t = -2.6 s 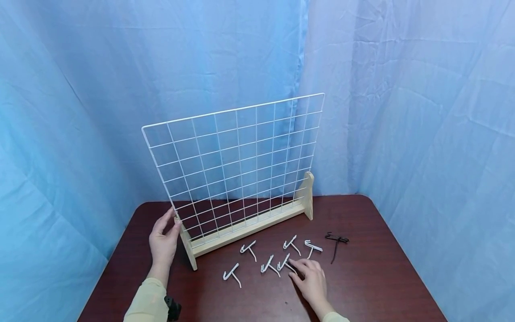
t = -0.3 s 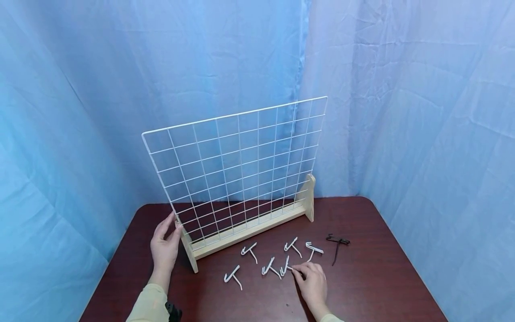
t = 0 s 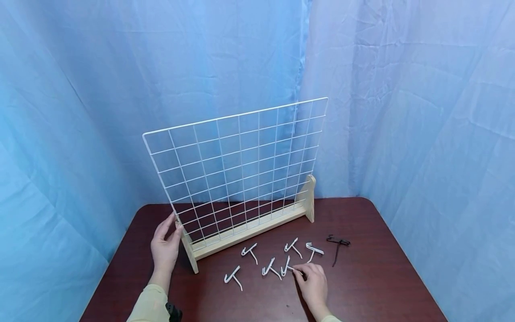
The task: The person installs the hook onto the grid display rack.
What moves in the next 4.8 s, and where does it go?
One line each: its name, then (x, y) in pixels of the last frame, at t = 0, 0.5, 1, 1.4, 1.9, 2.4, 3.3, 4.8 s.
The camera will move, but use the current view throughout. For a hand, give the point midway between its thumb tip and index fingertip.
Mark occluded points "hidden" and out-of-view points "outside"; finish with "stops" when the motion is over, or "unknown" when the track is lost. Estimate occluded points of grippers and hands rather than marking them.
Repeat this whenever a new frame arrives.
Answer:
white metal hook: (287, 267) (288, 266) (290, 264) (290, 262) (293, 255) (296, 238) (306, 199) (296, 168)
right hand: (298, 267) (299, 265) (301, 265) (300, 263) (303, 256) (307, 239) (317, 201) (305, 170)

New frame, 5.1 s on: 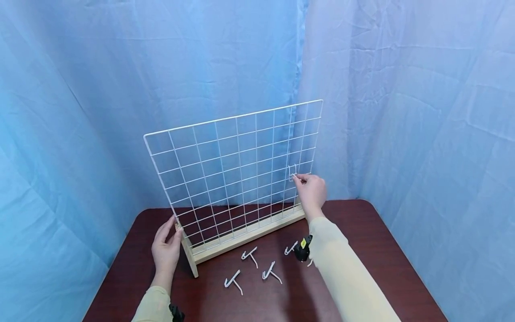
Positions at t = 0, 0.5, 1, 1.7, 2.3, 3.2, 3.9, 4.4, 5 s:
right hand: (299, 176) (300, 192) (303, 209) (304, 230) (299, 245) (286, 263) (281, 270) (280, 273) (279, 274)

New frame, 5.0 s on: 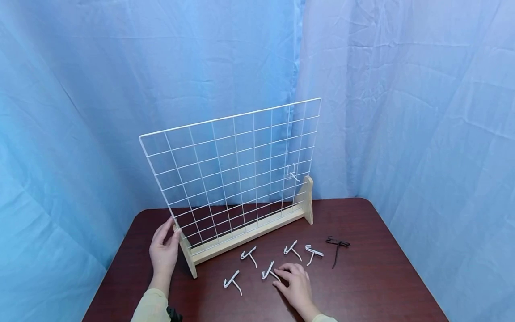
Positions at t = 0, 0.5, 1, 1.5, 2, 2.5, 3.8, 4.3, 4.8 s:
white metal hook: (270, 271) (269, 271) (271, 274) (270, 273) (269, 272) (268, 272) (276, 249) (279, 240) (284, 235)
right hand: (278, 274) (279, 274) (281, 273) (282, 272) (279, 269) (278, 269) (286, 248) (290, 239) (294, 234)

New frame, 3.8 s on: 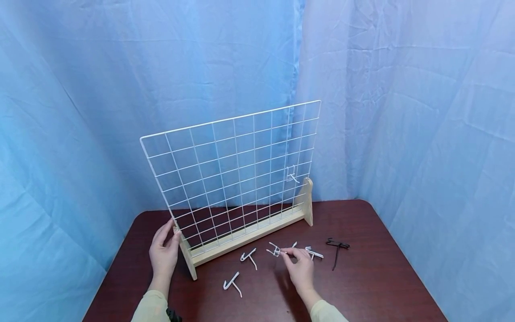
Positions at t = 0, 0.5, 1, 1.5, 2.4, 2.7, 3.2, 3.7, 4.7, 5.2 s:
white metal hook: (276, 250) (279, 242) (283, 237) (288, 219) (287, 193) (286, 188) (283, 179) (281, 175) (278, 178) (278, 179)
right hand: (286, 250) (290, 241) (294, 235) (298, 220) (299, 195) (296, 189) (293, 181) (291, 176) (286, 183) (289, 194)

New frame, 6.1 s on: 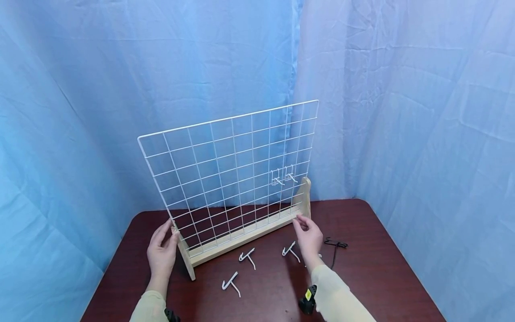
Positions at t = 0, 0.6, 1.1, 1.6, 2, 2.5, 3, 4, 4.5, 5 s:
right hand: (299, 217) (302, 231) (307, 243) (315, 251) (315, 254) (315, 256) (315, 257) (317, 259) stops

